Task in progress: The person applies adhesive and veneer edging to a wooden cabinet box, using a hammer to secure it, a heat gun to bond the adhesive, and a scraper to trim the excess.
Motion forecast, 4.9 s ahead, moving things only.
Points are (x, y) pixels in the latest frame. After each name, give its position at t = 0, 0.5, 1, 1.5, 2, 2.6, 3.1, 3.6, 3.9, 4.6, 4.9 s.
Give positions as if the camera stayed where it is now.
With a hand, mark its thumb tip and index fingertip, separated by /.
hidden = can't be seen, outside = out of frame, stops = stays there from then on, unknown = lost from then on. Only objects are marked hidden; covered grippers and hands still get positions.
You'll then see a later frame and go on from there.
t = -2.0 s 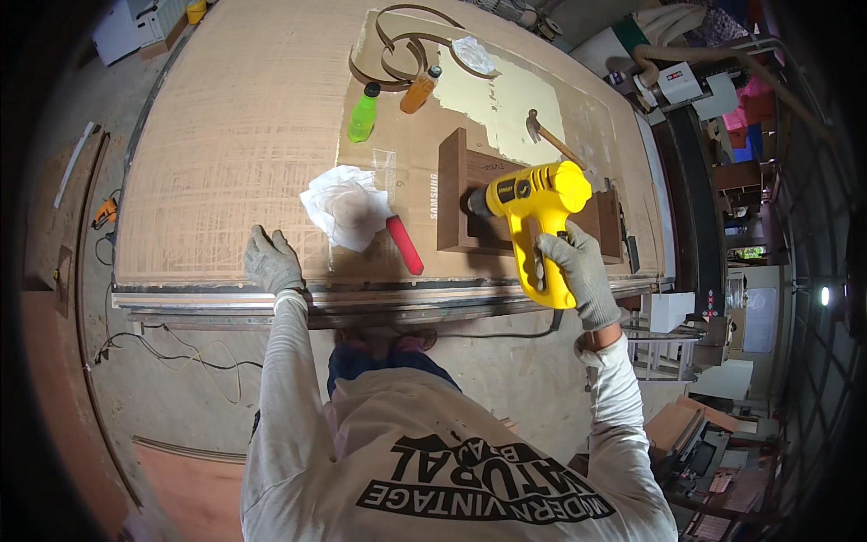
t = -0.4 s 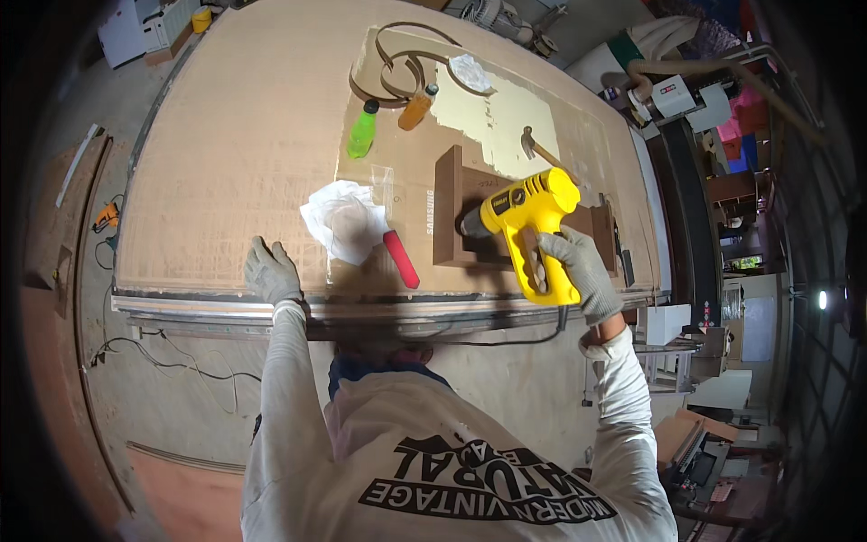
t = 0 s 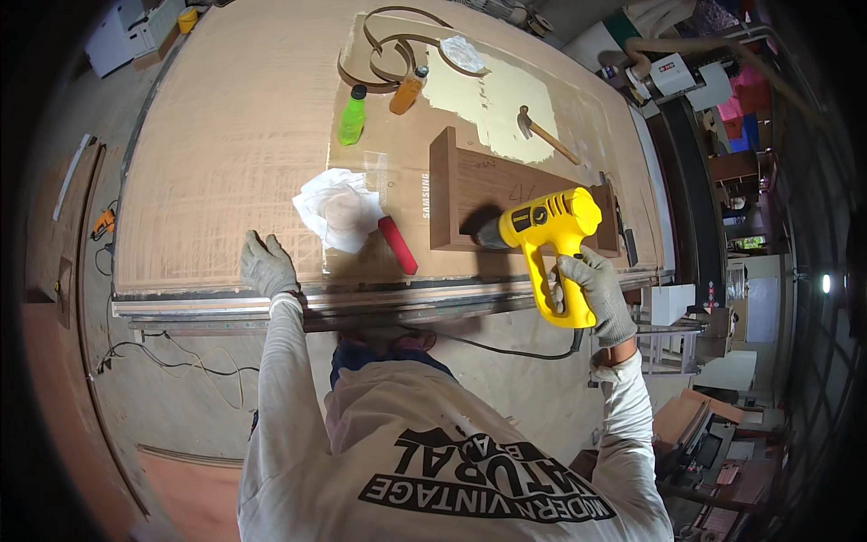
yellow heat gun: (549, 230) (542, 234) (532, 188) (521, 212) (530, 235) (537, 226) (534, 192) (530, 224) (559, 240) (552, 204) (560, 202)
left hand: (272, 236)/(252, 232) (272, 237)/(253, 231) (274, 235)/(254, 231) (273, 235)/(253, 231) (273, 236)/(253, 231) (272, 236)/(252, 232) (274, 236)/(254, 231) (273, 235)/(253, 231) (274, 235)/(254, 231) (258, 278)/(239, 274) (281, 425)/(272, 430)
right hand: (563, 259)/(558, 257) (552, 265)/(546, 259) (539, 224)/(534, 220) (535, 241)/(531, 239) (549, 268)/(543, 263) (551, 256)/(545, 253) (543, 226)/(539, 224) (544, 259)/(539, 253) (566, 270)/(561, 265) (545, 237)/(538, 233) (548, 236)/(539, 232)

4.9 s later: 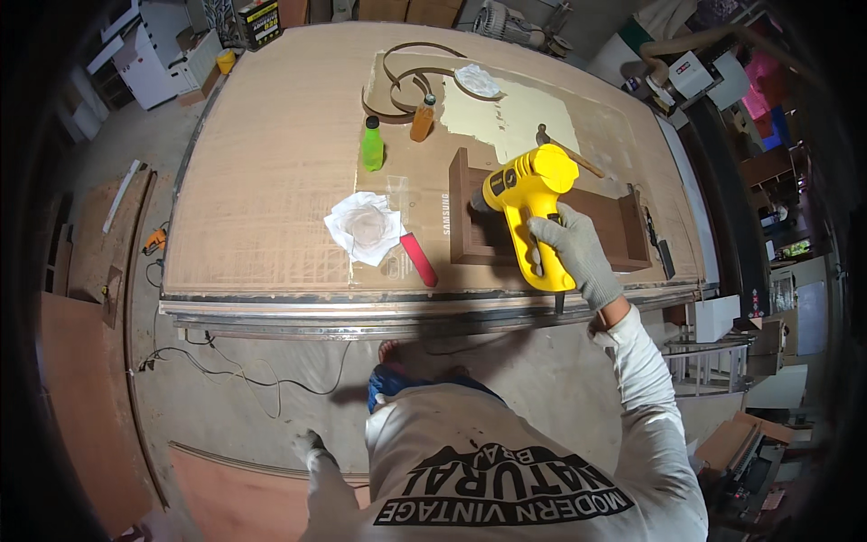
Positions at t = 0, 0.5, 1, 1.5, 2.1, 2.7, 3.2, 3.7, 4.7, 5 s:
yellow heat gun: (528, 190) (564, 215) (629, 273) (346, 419) (222, 255) (276, 223) (285, 225) stops
left hand: (309, 430)/(301, 434) (346, 438)/(332, 443) (389, 476)/(382, 482) (327, 460)/(334, 417) (214, 253)/(216, 254) (289, 223)/(265, 220) (454, 211)/(433, 219) (424, 269)/(422, 269) (452, 258)/(447, 265) (450, 258)/(444, 259)
right hand: (530, 227)/(527, 227) (563, 224)/(550, 225) (608, 303)/(574, 313) (399, 430)/(362, 395) (422, 350)/(406, 322) (530, 355)/(529, 346) (572, 324)/(567, 316) (566, 336)/(560, 329) (551, 342)/(545, 338) (555, 328)/(550, 327)

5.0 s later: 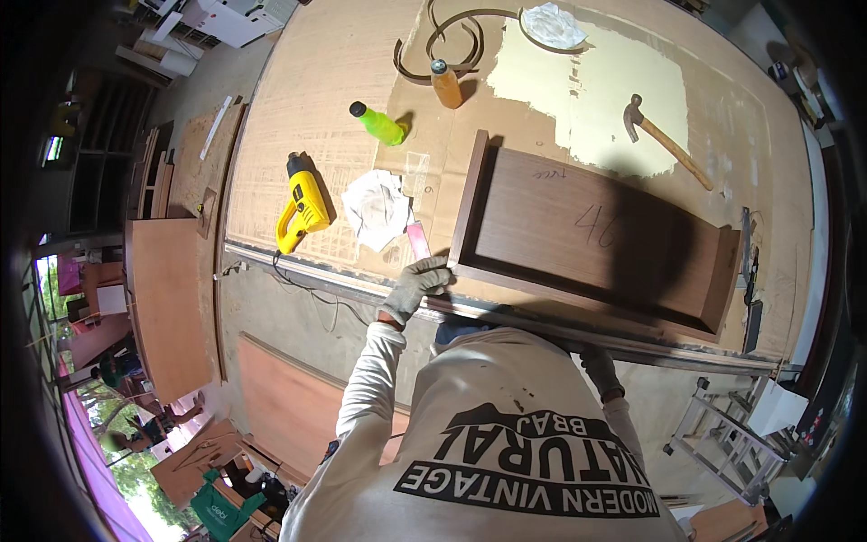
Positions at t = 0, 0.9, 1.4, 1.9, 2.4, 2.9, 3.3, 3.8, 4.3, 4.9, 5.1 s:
stained white cloth: (377, 209) (369, 207) (372, 200) (392, 254) (477, 275) (430, 173) (410, 237) (487, 307) (472, 261) (474, 265) (478, 258)
wooden-handled claw hammer: (664, 140) (664, 140) (664, 140) (664, 140) (664, 140) (664, 140) (664, 140) (664, 140) (664, 140) (644, 133) (604, 169)
left hand: (445, 268)/(449, 262) (430, 191)/(416, 195) (367, 203)/(368, 196) (350, 267)/(378, 242) (415, 312)/(419, 304) (426, 209)/(375, 152) (396, 253)/(396, 237) (473, 330)/(469, 302) (457, 273)/(453, 272) (455, 276)/(454, 277) (463, 277)/(461, 278)
right hand: (583, 355)/(581, 349) (585, 363)/(583, 351) (591, 374)/(587, 366) (425, 313)/(422, 251) (490, 272)/(478, 257) (431, 174)/(408, 153) (455, 224)/(454, 167) (491, 292)/(482, 265) (548, 174)/(555, 146) (638, 135)/(639, 131) (594, 174)/(594, 165)

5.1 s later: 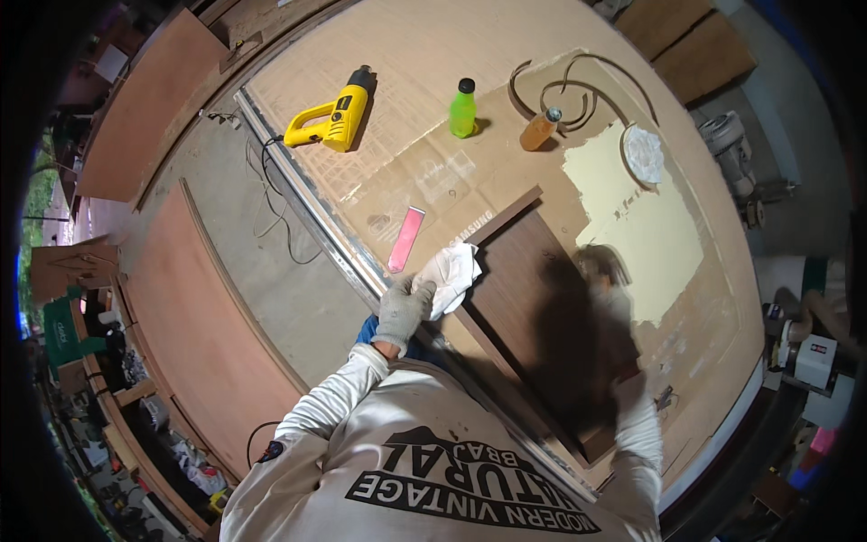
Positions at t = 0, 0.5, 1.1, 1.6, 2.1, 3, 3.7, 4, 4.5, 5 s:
stained white cloth: (450, 276) (457, 278) (461, 276) (455, 280) (455, 277) (416, 280) (438, 288) (438, 282) (328, 242) (446, 266)
wooden-handled claw hammer: (606, 291) (457, 301) (486, 276) (456, 293) (462, 277) (488, 333) (454, 302) (462, 292) (523, 311) (472, 316)
left hand: (431, 283)/(426, 282) (437, 279)/(432, 279) (438, 279)/(434, 279) (435, 284)/(435, 274) (437, 288)/(438, 276) (384, 291)/(394, 281) (418, 292)/(421, 280) (416, 290)/(419, 278) (307, 259)/(321, 244) (425, 273)/(427, 273)
right hand: (595, 289)/(599, 282) (452, 308)/(448, 267) (477, 288)/(488, 264) (450, 303)/(457, 281) (458, 291)/(466, 288) (477, 336)/(491, 310) (445, 307)/(446, 272) (456, 293)/(461, 282) (510, 310)/(512, 308) (463, 311)/(479, 280)

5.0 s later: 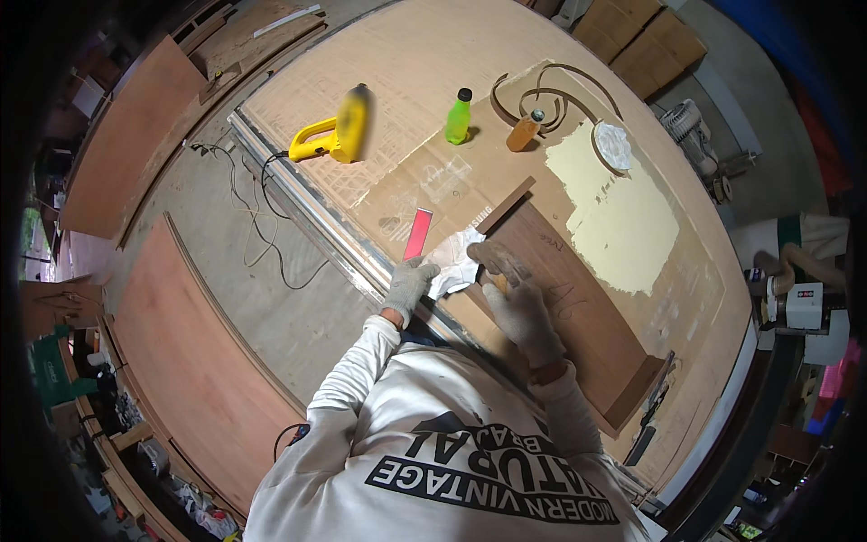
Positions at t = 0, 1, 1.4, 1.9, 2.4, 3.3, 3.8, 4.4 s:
stained white cloth: (454, 262) (412, 176) stops
wooden-handled claw hammer: (503, 279) (497, 370) (484, 427) (469, 426) (503, 473) (522, 504) (536, 494) (602, 489)
left hand: (439, 267)/(439, 268) (402, 201)/(389, 186) (454, 265)/(447, 260) (458, 255)/(453, 250) (449, 302)/(475, 270) (460, 302)/(474, 260) (550, 410)/(586, 392) (594, 427)/(602, 413)
right hand: (489, 282)/(498, 253) (488, 379)/(490, 354) (468, 427)/(475, 419) (454, 429)/(464, 417) (481, 474)/(487, 463) (508, 500)/(507, 493) (519, 490)/(520, 486) (592, 482)/(596, 479)

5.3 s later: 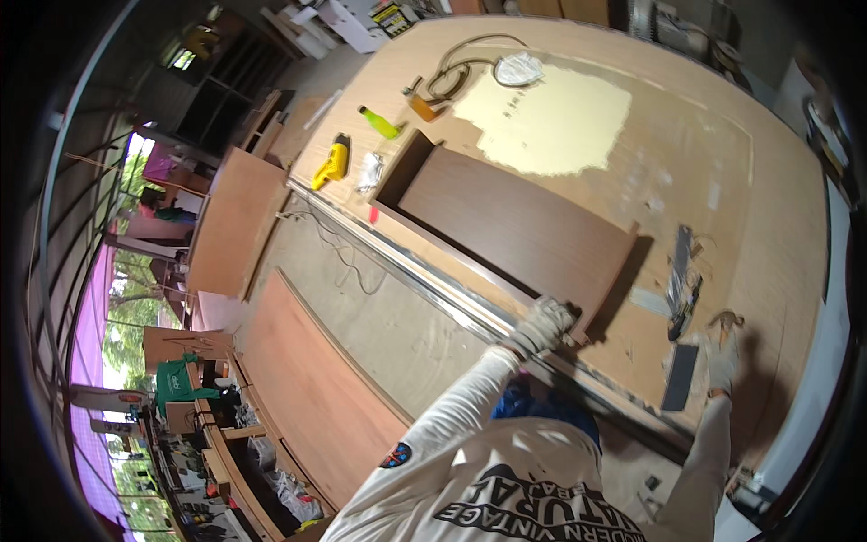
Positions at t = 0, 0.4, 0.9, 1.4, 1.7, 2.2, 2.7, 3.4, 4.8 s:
wooden-handled claw hammer: (725, 339) (718, 340) (715, 355) stops
brown wooden cabinet box: (505, 233) (505, 233) (512, 238) (509, 244) (497, 232) (532, 200) (516, 222) (523, 205) (542, 224)
left hand: (562, 334)/(562, 325) (505, 298)/(509, 270) (411, 177)/(397, 162) (410, 180)/(408, 179) (393, 170)/(394, 165) (434, 115)/(434, 110) (427, 131)/(426, 123) (429, 131)/(429, 123) (478, 215)/(478, 217)
right hand: (710, 337)/(730, 323) (695, 346)/(704, 334) (640, 275)/(657, 253) (627, 248)/(641, 249) (634, 282)/(650, 274) (638, 334)/(665, 335) (593, 362)/(611, 371) (616, 341)/(667, 327) (629, 339)/(671, 325)

